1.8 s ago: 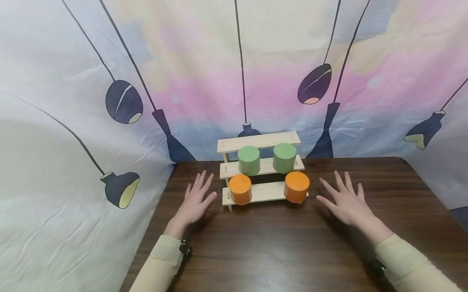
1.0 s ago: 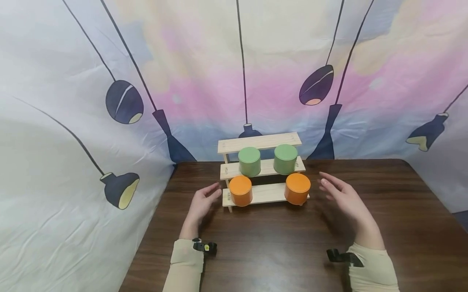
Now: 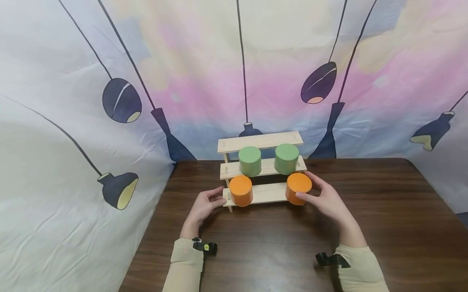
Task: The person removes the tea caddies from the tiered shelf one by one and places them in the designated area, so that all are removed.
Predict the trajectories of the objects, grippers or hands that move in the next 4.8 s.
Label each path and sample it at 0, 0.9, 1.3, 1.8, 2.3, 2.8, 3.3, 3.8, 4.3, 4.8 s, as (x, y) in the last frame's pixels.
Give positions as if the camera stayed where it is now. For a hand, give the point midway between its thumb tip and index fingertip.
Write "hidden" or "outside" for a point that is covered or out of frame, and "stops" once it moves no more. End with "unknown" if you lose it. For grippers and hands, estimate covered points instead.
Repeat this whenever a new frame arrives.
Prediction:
orange round tea caddy: (298, 188) (298, 188) (298, 188) (299, 189) (299, 189) (307, 189) (329, 182) (328, 185) stops
right hand: (296, 182) (294, 183) (295, 183) (294, 184) (296, 184) (303, 184) (326, 177) (325, 179) stops

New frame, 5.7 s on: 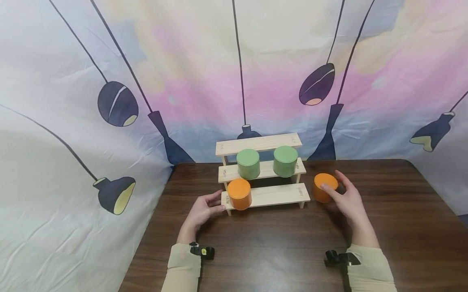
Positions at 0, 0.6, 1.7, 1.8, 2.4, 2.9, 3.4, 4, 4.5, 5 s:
orange round tea caddy: (240, 194) (240, 194) (240, 193) (241, 193) (240, 193) (240, 194) (241, 195) (247, 199) (256, 199) (265, 198)
right hand: (325, 177) (311, 170) (234, 189) (234, 189) (235, 190) (234, 191) (235, 192) (241, 194) (249, 196) (258, 195)

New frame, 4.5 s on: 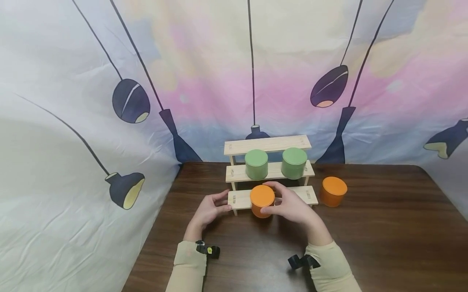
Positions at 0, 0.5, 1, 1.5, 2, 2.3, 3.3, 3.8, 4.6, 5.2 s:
orange round tea caddy: (263, 200) (272, 199) (302, 197) (340, 186) (369, 182) (372, 188) (360, 195) stops
right hand: (257, 197) (265, 196) (297, 192) (337, 182) (366, 178) (371, 183) (360, 191) (361, 190) unknown

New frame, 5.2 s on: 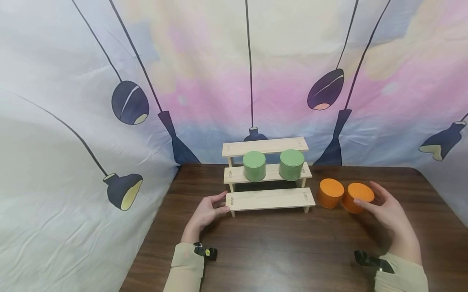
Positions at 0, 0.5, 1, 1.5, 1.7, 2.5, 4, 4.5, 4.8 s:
left hand: (223, 201) (223, 200) (223, 201) (222, 199) (218, 191) (218, 171) (222, 172) stops
right hand: (360, 190) (360, 191) (360, 191) (360, 187) (359, 182) (305, 165) (288, 159) stops

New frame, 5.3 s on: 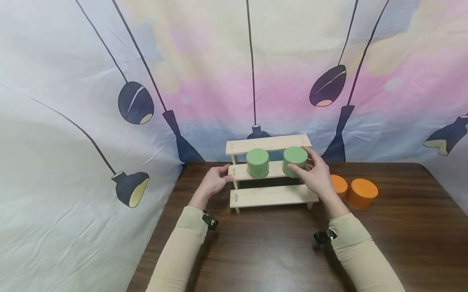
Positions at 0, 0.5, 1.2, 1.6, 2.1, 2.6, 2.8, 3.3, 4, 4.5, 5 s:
green round tea caddy: (295, 161) (295, 162) (299, 166) (309, 173) (320, 176) (349, 174) (359, 174) (379, 175) (399, 180) (403, 184) (396, 193)
right hand: (290, 155) (290, 156) (295, 160) (306, 168) (319, 170) (348, 168) (359, 169) (378, 171) (400, 175) (406, 179) (401, 189)

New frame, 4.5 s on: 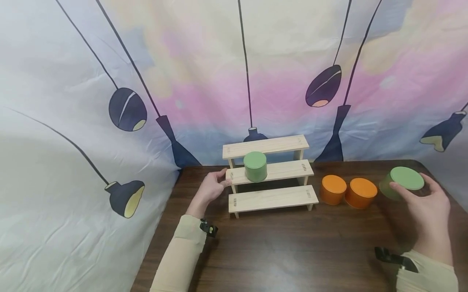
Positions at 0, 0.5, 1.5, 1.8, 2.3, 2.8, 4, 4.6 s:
green round tea caddy: (401, 182) (395, 191) (391, 196) (391, 197) (392, 196) (392, 196) (387, 196) (387, 196)
right hand: (405, 178) (400, 187) (394, 190) (395, 190) (396, 190) (394, 191) (370, 169) (297, 173)

